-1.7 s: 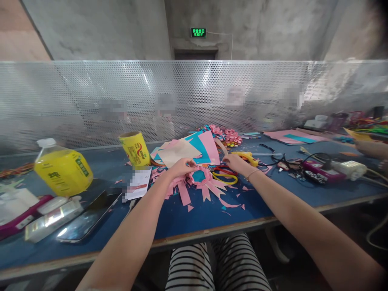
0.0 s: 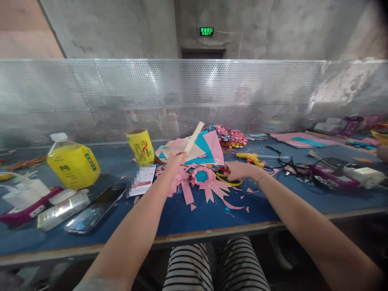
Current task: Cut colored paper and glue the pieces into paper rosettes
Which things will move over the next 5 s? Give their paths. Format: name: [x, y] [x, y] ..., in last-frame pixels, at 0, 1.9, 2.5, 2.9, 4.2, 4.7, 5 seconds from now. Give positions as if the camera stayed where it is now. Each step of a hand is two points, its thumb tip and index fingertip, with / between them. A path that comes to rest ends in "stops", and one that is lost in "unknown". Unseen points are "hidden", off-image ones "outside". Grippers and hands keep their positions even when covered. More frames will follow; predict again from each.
cream paper strip: [193, 139] [200, 150] [205, 147] [200, 150] [196, 151] [206, 158] [204, 150]
red and yellow scissors: [225, 176] [230, 163] [227, 161] hidden [225, 173] stops
left hand: [188, 154]/[187, 158] [198, 153]/[195, 154] [199, 153]/[194, 154] [197, 153]/[194, 153] [192, 156]/[196, 150] [205, 162]/[206, 161] [206, 161]/[203, 161]
right hand: [228, 178]/[230, 175] [223, 161]/[226, 166] [217, 160]/[223, 166] unknown

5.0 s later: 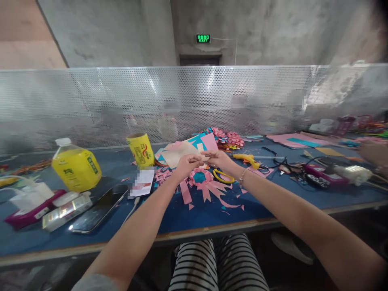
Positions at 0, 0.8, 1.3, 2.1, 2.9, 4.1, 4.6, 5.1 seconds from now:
cream paper strip: [201, 152] [203, 156] [204, 153] [208, 154] [212, 160] [201, 156] [202, 155] [203, 153]
yellow hot glue gun: [247, 159] [247, 159] [247, 159] [247, 159] [247, 159] [246, 158] [243, 145] [234, 139]
left hand: [204, 162]/[201, 163] [195, 165]/[195, 165] [199, 165]/[197, 170] [207, 162]/[207, 161] [208, 160]/[206, 160] [202, 159]/[200, 157] [203, 158]/[202, 161] [203, 158]/[204, 161]
right hand: [206, 162]/[200, 154] [207, 163]/[201, 153] [205, 159]/[208, 162] [207, 159]/[213, 161] [215, 158]/[213, 158] [245, 162]/[249, 162] [249, 153]/[247, 148] [228, 147]/[233, 141]

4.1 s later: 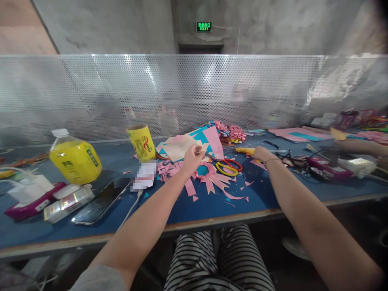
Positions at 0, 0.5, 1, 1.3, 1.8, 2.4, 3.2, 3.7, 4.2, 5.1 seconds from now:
yellow hot glue gun: [248, 151] [246, 139] [238, 131] [232, 134] [230, 134] [230, 134] [230, 135] [229, 136] [256, 146] [256, 150]
left hand: [205, 152]/[203, 150] [206, 151]/[205, 154] [206, 151]/[207, 154] [208, 153]/[210, 155] [211, 153]/[212, 155] [209, 153]/[212, 155] [208, 152]/[210, 156] [207, 153]/[209, 154] [207, 153]/[208, 153] [212, 153]/[213, 153]
right hand: [247, 155]/[250, 156] [251, 146]/[249, 142] [231, 140]/[236, 133] [228, 141]/[233, 135] [230, 142]/[233, 134] [230, 142]/[234, 132] [231, 142]/[235, 132] [228, 145]/[234, 135] [251, 149]/[254, 147] [212, 150]/[213, 152]

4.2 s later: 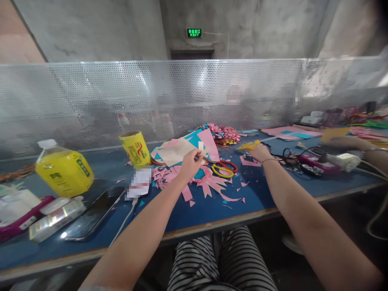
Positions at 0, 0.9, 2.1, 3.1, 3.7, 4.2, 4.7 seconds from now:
cream paper strip: [201, 148] [204, 149] [202, 153] [206, 151] [208, 152] stops
left hand: [202, 156]/[203, 156] [207, 156]/[209, 156] [201, 152]/[200, 153] [204, 155]/[207, 156] [205, 156]/[211, 152] [206, 156]/[211, 153] [204, 157]/[210, 161]
right hand: [245, 150]/[248, 147] [207, 154]/[208, 156] [204, 157]/[205, 160] [207, 152]/[207, 158] [209, 151]/[209, 157] [209, 150]/[211, 157] [209, 151]/[212, 153]

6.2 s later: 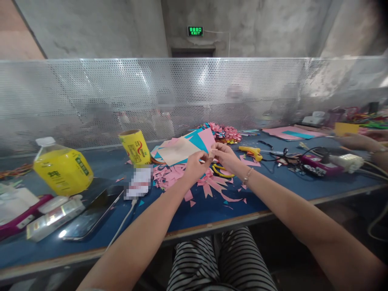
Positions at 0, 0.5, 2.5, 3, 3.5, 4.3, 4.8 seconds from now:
cream paper strip: [212, 154] [211, 153] [202, 151] stops
yellow hot glue gun: [252, 151] [252, 151] [252, 151] [250, 150] [242, 147] [225, 138] [223, 140]
left hand: [213, 158]/[210, 162] [212, 158]/[210, 162] [202, 155]/[201, 159] stops
right hand: [211, 152]/[215, 152] [211, 152]/[214, 153] [240, 135]/[238, 137] [248, 152]/[254, 155] unknown

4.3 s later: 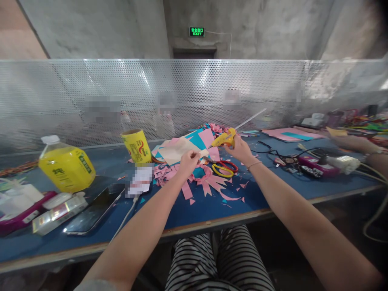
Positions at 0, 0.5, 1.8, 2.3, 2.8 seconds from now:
yellow hot glue gun: [225, 139] [222, 140] [222, 141] [250, 140] [255, 148]
right hand: [225, 145]/[229, 138] [225, 146]/[227, 139] [225, 147]/[227, 142] [248, 147]/[256, 143] [254, 152]/[263, 147]

